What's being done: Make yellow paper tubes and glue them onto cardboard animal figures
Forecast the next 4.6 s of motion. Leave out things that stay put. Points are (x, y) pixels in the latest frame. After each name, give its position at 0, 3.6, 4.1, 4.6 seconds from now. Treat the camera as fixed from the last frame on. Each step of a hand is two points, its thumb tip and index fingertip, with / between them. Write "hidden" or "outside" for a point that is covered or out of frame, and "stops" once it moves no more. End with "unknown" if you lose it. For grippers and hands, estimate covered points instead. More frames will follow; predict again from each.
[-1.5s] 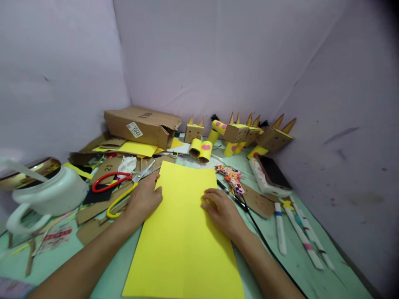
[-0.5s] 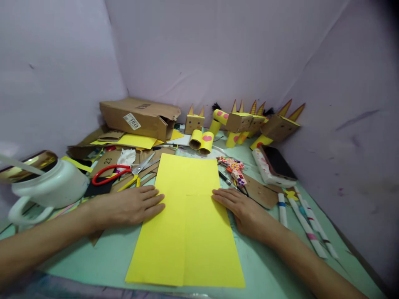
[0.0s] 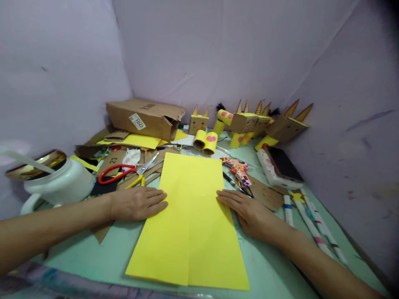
yellow paper sheet: (190, 216) hidden (203, 213) (207, 208)

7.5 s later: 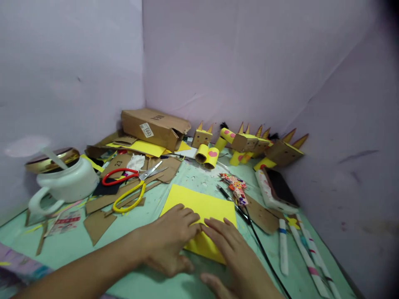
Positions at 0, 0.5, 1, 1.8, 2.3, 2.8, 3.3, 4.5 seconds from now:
yellow paper sheet: (198, 220) (199, 217) (210, 226) (201, 239) (203, 218) (201, 218) (200, 217) (201, 206)
right hand: (203, 276)/(201, 227) (218, 263)/(202, 229) (255, 267)/(225, 242) (243, 287)/(212, 260) (227, 229)/(227, 210) (232, 232)/(219, 218) (231, 227)/(216, 220) (221, 213)/(220, 216)

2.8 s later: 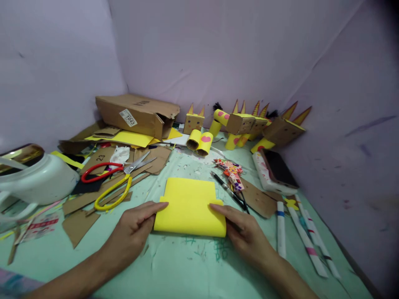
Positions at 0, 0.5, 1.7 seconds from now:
yellow paper sheet: (190, 209) (190, 208) (193, 195)
left hand: (155, 214)/(170, 206) (150, 212)/(170, 211) (171, 183)/(171, 183)
right hand: (224, 221)/(209, 208) (223, 216)/(207, 209) (214, 201)/(214, 204)

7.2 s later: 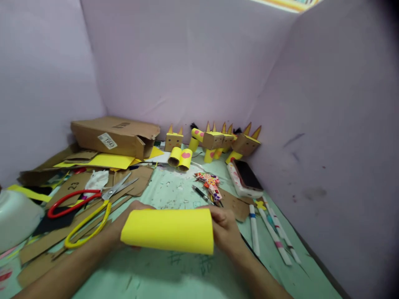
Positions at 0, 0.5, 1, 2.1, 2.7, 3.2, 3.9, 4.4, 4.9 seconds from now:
yellow paper sheet: (170, 230) (162, 211) (172, 226) (197, 195) (183, 217) (175, 242) (179, 228) (177, 218) (173, 216)
right hand: (199, 215)/(196, 220) (205, 229)/(198, 202) (190, 223)/(189, 214) (206, 198)/(207, 198) (195, 221)/(193, 214) (193, 234)/(187, 224) (194, 219)/(193, 220) (191, 221)/(188, 225) (193, 215)/(189, 216)

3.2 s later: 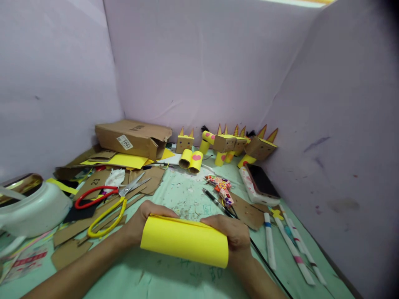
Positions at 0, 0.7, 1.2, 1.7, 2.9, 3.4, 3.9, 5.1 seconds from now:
yellow paper sheet: (185, 241) (189, 228) (187, 218) (183, 215) (160, 181) (167, 191) hidden (201, 247)
small yellow tube with pink heart: (196, 161) (196, 161) (196, 161) (196, 161) (198, 181) (198, 200) (195, 195) (200, 158)
left hand: (176, 234)/(179, 226) (178, 224)/(178, 229) unknown
right hand: (203, 236)/(197, 224) (205, 221)/(203, 221) (201, 222)/(199, 226) (203, 216)/(200, 217) (208, 172)/(218, 174) (203, 200)/(213, 197) (207, 192)/(215, 192) (226, 247)/(219, 220)

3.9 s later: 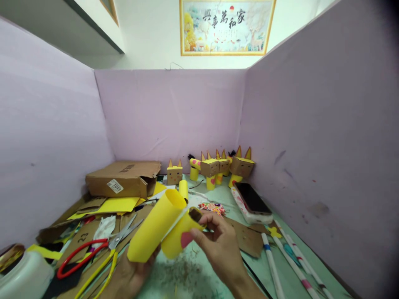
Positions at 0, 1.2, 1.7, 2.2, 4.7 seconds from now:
yellow paper sheet: hidden (195, 295) (202, 294) (204, 298) (193, 296)
small yellow tube with pink heart: (182, 233) (190, 188) stops
right hand: (192, 227)/(200, 225) (222, 288)/(213, 256) (211, 269)/(220, 287) unknown

